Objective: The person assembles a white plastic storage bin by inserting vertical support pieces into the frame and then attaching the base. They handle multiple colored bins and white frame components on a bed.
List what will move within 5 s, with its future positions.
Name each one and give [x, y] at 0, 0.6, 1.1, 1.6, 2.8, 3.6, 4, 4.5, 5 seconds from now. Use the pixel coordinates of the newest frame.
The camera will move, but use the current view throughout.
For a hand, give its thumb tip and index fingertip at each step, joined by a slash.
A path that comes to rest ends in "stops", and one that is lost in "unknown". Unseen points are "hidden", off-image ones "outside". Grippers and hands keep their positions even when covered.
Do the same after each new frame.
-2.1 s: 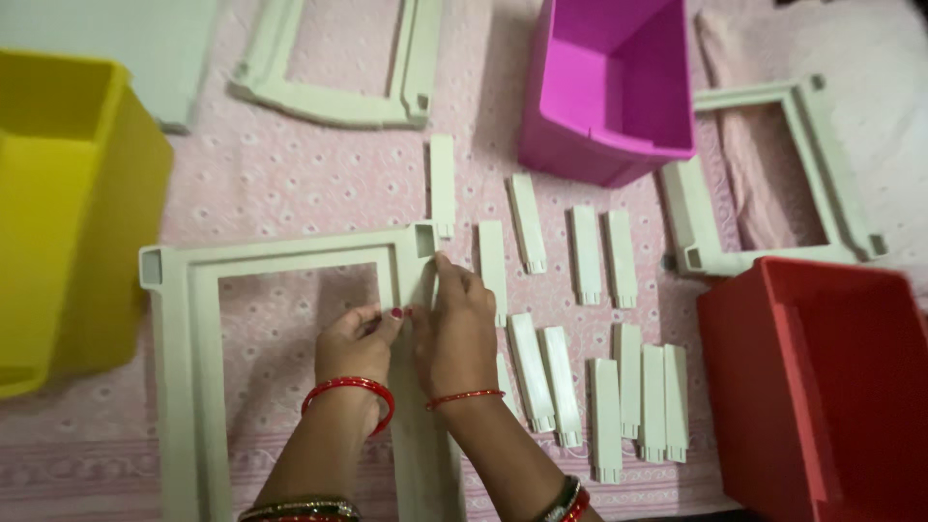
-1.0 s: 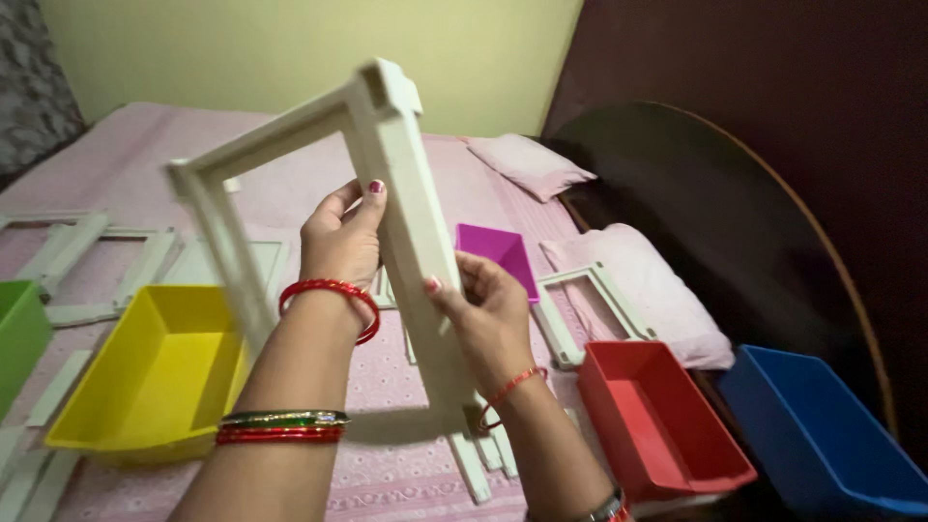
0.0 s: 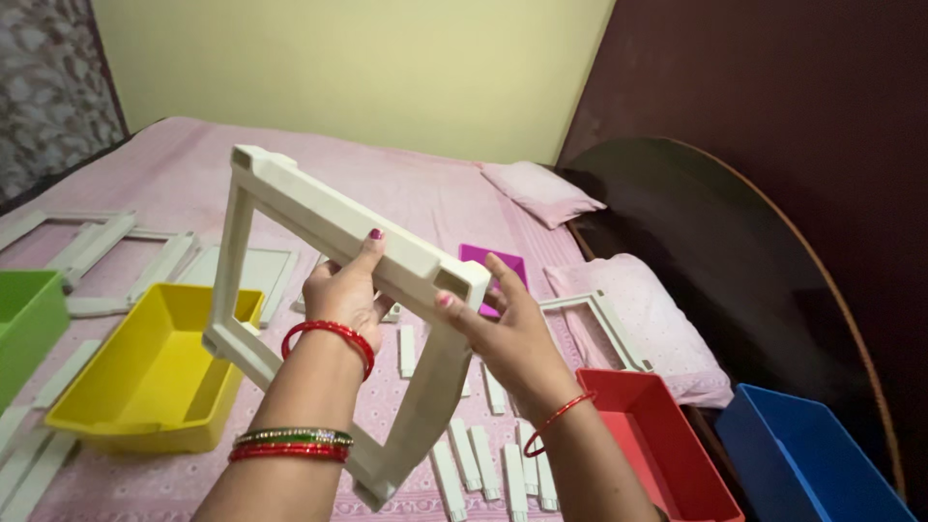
large white plastic frame: [341, 319] [395, 298] [396, 283] [357, 265] [310, 288] [326, 349] [327, 363] stops
left hand: [376, 236]/[367, 239] [486, 332]/[459, 300] [458, 371]/[447, 327] [393, 361]/[394, 326] [314, 354]/[319, 331] [331, 417]/[334, 396] [332, 439]/[335, 416] [332, 458]/[336, 433] [333, 446]/[339, 420]
right hand: [445, 300]/[486, 260] [491, 301]/[515, 282] [476, 325]/[507, 304] [410, 368]/[402, 307] [338, 356]/[342, 334] [354, 413]/[355, 390] [357, 424]/[355, 408] [357, 442]/[356, 424] [359, 429]/[353, 415]

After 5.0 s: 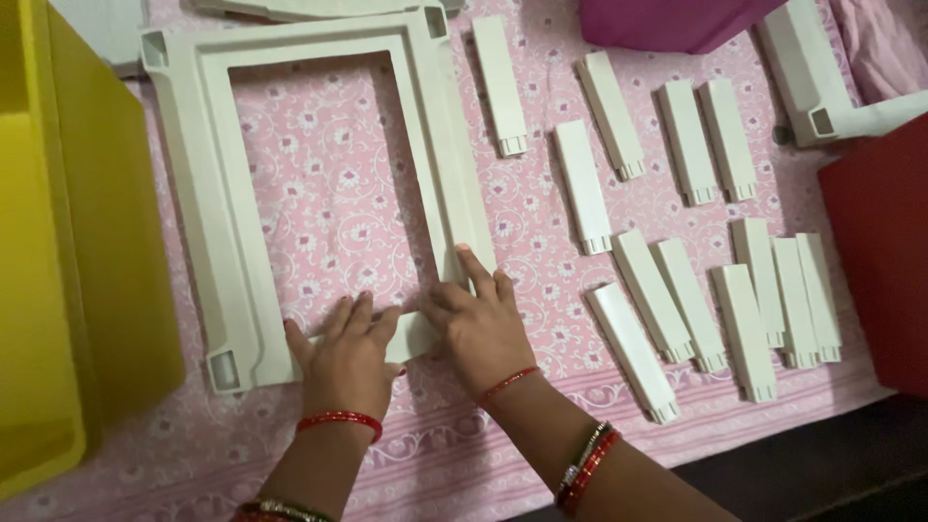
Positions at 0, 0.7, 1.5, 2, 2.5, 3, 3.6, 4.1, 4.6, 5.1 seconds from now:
large white plastic frame: [331, 191] [343, 236] [361, 402] [306, 401] [213, 389] [142, 386] [150, 361] [155, 367] [214, 351] [214, 351]
left hand: [397, 370]/[394, 305] [405, 371]/[407, 310] [413, 514]/[437, 449] outside/[404, 453] [297, 519]/[312, 441] [242, 521]/[244, 444] [245, 488]/[241, 412] [293, 465]/[284, 402] [437, 434]/[446, 364] [503, 437]/[524, 380]
right hand: [444, 336]/[424, 304] [444, 328]/[422, 304] [454, 465]/[451, 428] [429, 465]/[420, 419] [348, 459]/[336, 411] [298, 444]/[271, 402] [288, 441]/[265, 398] [315, 456]/[281, 407] [462, 438]/[461, 394] [552, 436]/[559, 404]

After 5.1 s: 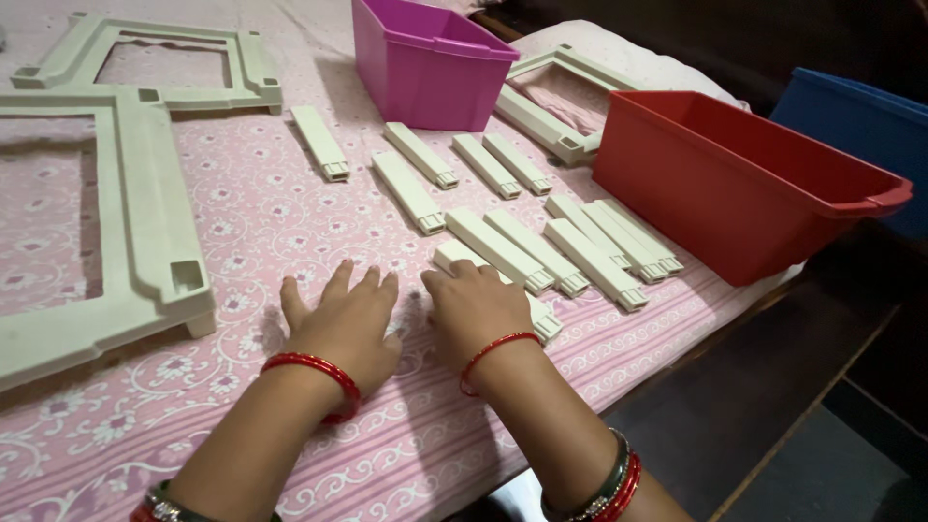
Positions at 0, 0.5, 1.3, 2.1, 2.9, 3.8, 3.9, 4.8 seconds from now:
large white plastic frame: [36, 218] [36, 218] [36, 218] outside outside outside outside outside
white plastic support post: [500, 290] [476, 284] [279, 223] [166, 188] [166, 223] [197, 223] stops
left hand: [386, 344]/[390, 277] [410, 339]/[411, 286] [294, 223]/[284, 205] [184, 323]/[159, 276] [203, 345]/[180, 288] [205, 341]/[182, 278] [204, 341]/[182, 277] [212, 338]/[189, 274]
right hand: [437, 322]/[431, 287] [467, 308]/[469, 276] [303, 268]/[306, 199] [163, 261]/[182, 229] [182, 308]/[184, 262] [200, 310]/[199, 257] [197, 311]/[198, 255] [202, 319]/[200, 256]

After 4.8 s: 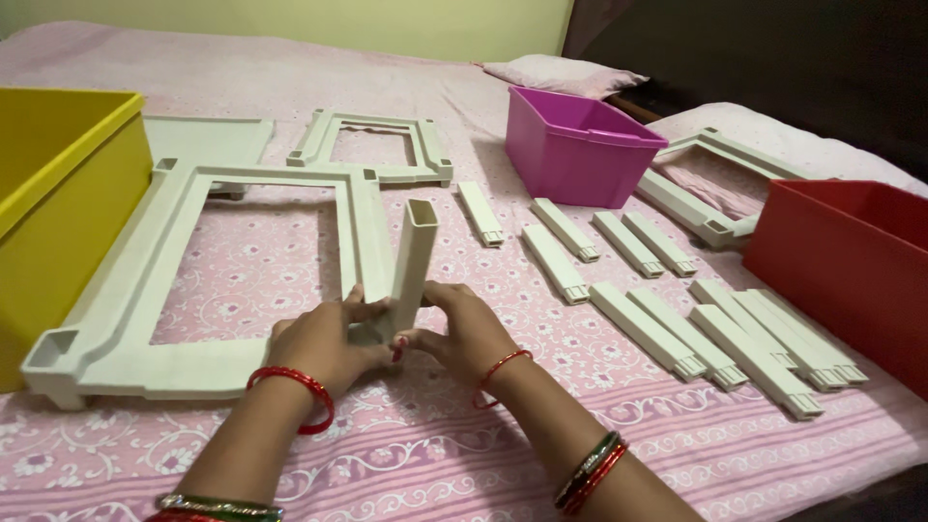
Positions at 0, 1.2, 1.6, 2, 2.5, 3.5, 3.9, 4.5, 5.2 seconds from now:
large white plastic frame: [244, 273] [275, 263] [275, 263] [275, 263] [275, 263] [275, 263] [275, 263] [275, 263] [287, 257]
white plastic support post: [410, 273] [419, 253] [419, 253] [419, 253] [419, 253] [419, 253] [419, 253] [419, 253] hidden
white plastic support post: [645, 331] [645, 331] [645, 331] [649, 325] [644, 326] [507, 94] [427, 44] [348, 112] [390, 145]
left hand: [400, 363]/[386, 308] [595, 378]/[563, 293] [599, 372]/[573, 294] [607, 369]/[583, 296] [603, 370]/[585, 295] [524, 132]/[442, 52] [414, 74]/[384, 34] [361, 126]/[349, 120] [368, 221]/[351, 192]
right hand: [397, 346]/[400, 296] [613, 372]/[624, 317] [623, 354]/[641, 310] [634, 348]/[661, 326] [638, 348]/[658, 337] [519, 152]/[529, 121] [443, 98]/[451, 80] [352, 153]/[361, 139] [375, 170]/[383, 152]

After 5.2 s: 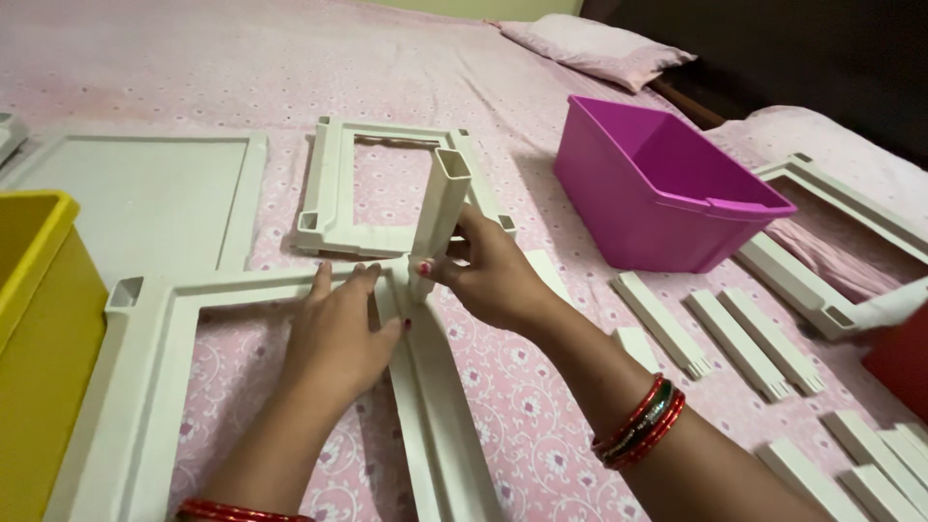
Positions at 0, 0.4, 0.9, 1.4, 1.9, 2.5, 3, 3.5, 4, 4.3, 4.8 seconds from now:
large white plastic frame: [283, 413] [279, 411] [286, 403] [280, 391] [278, 384] stops
left hand: [399, 326]/[370, 272] [409, 319]/[369, 264] [412, 325]/[381, 277] [416, 328]/[384, 269] [419, 330]/[389, 272] [419, 335]/[382, 271] [423, 346]/[389, 275] [425, 347]/[388, 277] [430, 343]/[390, 276] [426, 345]/[389, 275] [432, 344]/[388, 286]
right hand: [416, 264]/[421, 225] [406, 257]/[413, 221] [409, 248]/[418, 218] [414, 247]/[427, 203] [421, 253]/[430, 226] [413, 251]/[417, 228] [413, 258]/[414, 237] [412, 253]/[416, 217] [410, 228]/[440, 229] [411, 227]/[437, 234] [406, 234]/[439, 244]

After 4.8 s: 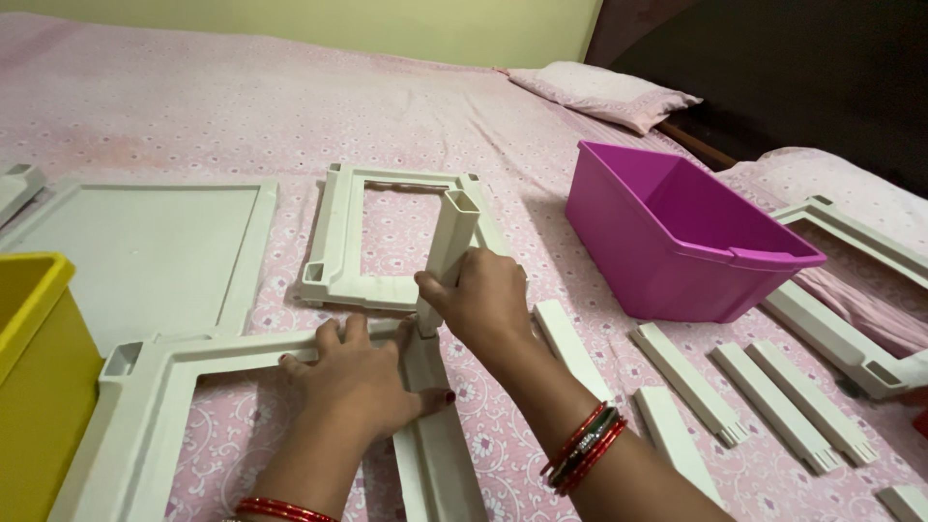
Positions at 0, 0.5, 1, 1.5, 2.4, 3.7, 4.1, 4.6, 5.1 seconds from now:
large white plastic frame: [283, 449] [284, 450] [283, 456] [281, 459] [292, 511] outside outside outside outside
white plastic support post: [571, 354] [571, 354] [571, 354] [571, 354] [571, 354] [535, 346] [491, 342] [154, 446] [131, 411]
left hand: [450, 404]/[402, 336] [445, 406]/[402, 340] [430, 413]/[402, 344] [433, 411]/[401, 343] [461, 397]/[411, 318] [534, 415]/[509, 324] [471, 431]/[458, 279] outside/[68, 351] outside/[12, 373]
right hand: [422, 282]/[455, 293] [425, 287]/[458, 299] [419, 293]/[446, 304] [413, 302]/[445, 314] [466, 370]/[497, 310] [568, 399]/[558, 349] [527, 428]/[514, 359] outside/[221, 506] outside/[183, 408]

